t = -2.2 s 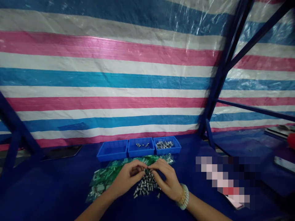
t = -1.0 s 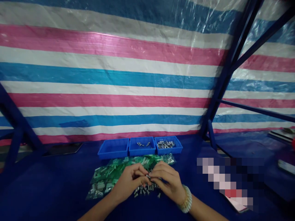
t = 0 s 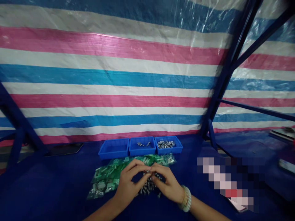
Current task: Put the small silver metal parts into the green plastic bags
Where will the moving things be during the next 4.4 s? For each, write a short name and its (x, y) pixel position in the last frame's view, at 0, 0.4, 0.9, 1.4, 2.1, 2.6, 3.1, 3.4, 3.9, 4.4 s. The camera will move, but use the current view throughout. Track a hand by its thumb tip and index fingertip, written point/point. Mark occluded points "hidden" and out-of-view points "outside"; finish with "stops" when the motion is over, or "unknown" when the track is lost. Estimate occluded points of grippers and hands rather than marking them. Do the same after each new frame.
small silver screw: hidden hidden hidden (137, 176) (138, 168) (146, 175) (149, 177) (148, 177) (140, 143) hidden
left hand: (149, 172)/(152, 169) (142, 146)/(146, 144) (138, 189)/(140, 187) (134, 177)/(137, 179) (139, 167)/(135, 169) (148, 178)/(146, 177) (151, 183)/(148, 179) (148, 180)/(148, 179) (141, 146)/(143, 141) (140, 203)/(138, 189)
right hand: (153, 175)/(147, 175) (158, 164)/(154, 165) (158, 165)/(154, 166) (158, 165)/(154, 166) (155, 170)/(150, 170) (152, 177)/(147, 172) (152, 179)/(150, 177) (152, 179)/(147, 181) (154, 173)/(148, 165) (155, 173)/(148, 169)

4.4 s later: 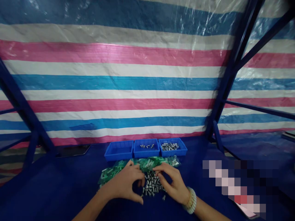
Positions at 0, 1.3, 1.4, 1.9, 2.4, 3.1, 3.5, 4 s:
small silver screw: hidden hidden hidden hidden hidden (145, 176) (150, 178) (151, 181)
left hand: (145, 203)/(143, 190) (153, 182)/(150, 179) (154, 184)/(151, 177) (153, 179)/(153, 178) (146, 155)/(148, 151) (143, 180)/(146, 177) (152, 183)/(149, 178) (156, 188)/(151, 182)
right hand: (159, 175)/(153, 170) (155, 182)/(151, 180) (156, 181)/(151, 180) (155, 179)/(153, 184) (160, 171)/(154, 172) (159, 174)/(153, 173) (156, 180)/(151, 176) (155, 183)/(152, 183)

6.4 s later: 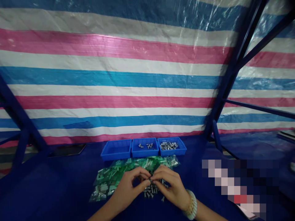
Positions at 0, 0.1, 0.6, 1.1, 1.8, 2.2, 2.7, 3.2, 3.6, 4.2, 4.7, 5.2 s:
small silver screw: hidden hidden hidden hidden hidden (148, 168) (152, 174) (154, 176) (149, 151) hidden hidden hidden
small silver screw: hidden hidden hidden hidden hidden hidden hidden hidden hidden hidden (154, 167) (154, 175)
left hand: (150, 181)/(151, 179) (151, 184)/(151, 179) (151, 184)/(152, 183) (146, 146)/(146, 141) (147, 176)/(148, 177) (147, 169)/(149, 169) (152, 176)/(151, 167) (156, 181)/(153, 177) (148, 153)/(151, 150) (166, 207)/(166, 196) (153, 169)/(154, 169) (155, 179)/(153, 171)
right hand: (155, 181)/(150, 181) (155, 182)/(151, 181) (155, 182)/(152, 186) (157, 176)/(151, 174) (158, 175)/(152, 175) (160, 175)/(153, 171) (157, 177)/(152, 176) (156, 176)/(155, 178) (159, 172)/(152, 170) (166, 163)/(160, 163) (162, 170)/(156, 168) (157, 176)/(155, 175)

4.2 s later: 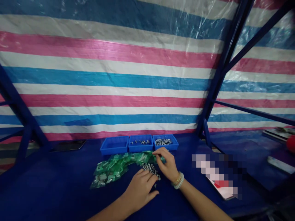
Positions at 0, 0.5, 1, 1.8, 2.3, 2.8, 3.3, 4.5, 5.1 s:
small silver screw: hidden (147, 159) (147, 165) hidden hidden hidden hidden hidden hidden
small silver screw: hidden hidden hidden hidden hidden (148, 159) (146, 163) (146, 151) hidden
left hand: (157, 193)/(157, 184) (146, 161)/(147, 161) (147, 169)/(146, 162) (142, 142)/(144, 138) (161, 186)/(162, 176) (148, 160)/(150, 161) (147, 165)/(145, 160) (144, 149)/(146, 150) (140, 168)/(142, 167)
right hand: (158, 155)/(153, 156) (153, 161)/(149, 159) (149, 165)/(147, 165) (151, 162)/(146, 161) (159, 152)/(155, 152) (156, 156)/(152, 155) (150, 165)/(145, 163) (153, 160)/(147, 160) (157, 158)/(152, 160)

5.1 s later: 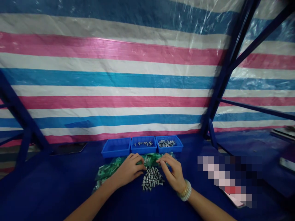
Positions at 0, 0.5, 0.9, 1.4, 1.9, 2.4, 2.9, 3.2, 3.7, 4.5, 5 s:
small silver screw: hidden hidden hidden hidden hidden hidden (146, 167) (148, 169) (152, 172) hidden hidden
left hand: (143, 172)/(146, 171) (146, 171)/(144, 173) (149, 177)/(147, 177) (152, 175)/(150, 174) (144, 147)/(146, 143) (143, 177)/(146, 178) (145, 167)/(147, 167) (147, 170)/(150, 164) (153, 179)/(150, 171) (144, 155)/(147, 152) (143, 176)/(145, 179)
right hand: (162, 162)/(157, 164) (153, 173)/(149, 165) (152, 178)/(149, 177) (152, 171)/(151, 178) (158, 163)/(152, 163) (157, 164)/(152, 162) (158, 164)/(154, 161) (154, 172)/(150, 168) (153, 172)/(151, 173) (156, 168)/(148, 165) (156, 167)/(149, 165)

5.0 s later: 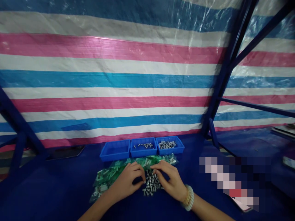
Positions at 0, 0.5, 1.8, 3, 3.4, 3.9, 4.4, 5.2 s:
small silver screw: hidden hidden hidden hidden (150, 172) (153, 175) (152, 163) hidden
left hand: (144, 181)/(145, 183) (146, 174)/(146, 173) (149, 172)/(150, 170) (144, 179)/(146, 178) (149, 172)/(151, 171) (153, 179)/(153, 175) (150, 161)/(152, 160) (145, 184)/(147, 184)
right hand: (157, 171)/(150, 169) (157, 174)/(149, 170) (154, 179)/(147, 179) (159, 173)/(152, 172) (155, 174)/(151, 169) (155, 175)/(153, 175) (154, 177)/(148, 172) (154, 175)/(147, 173)

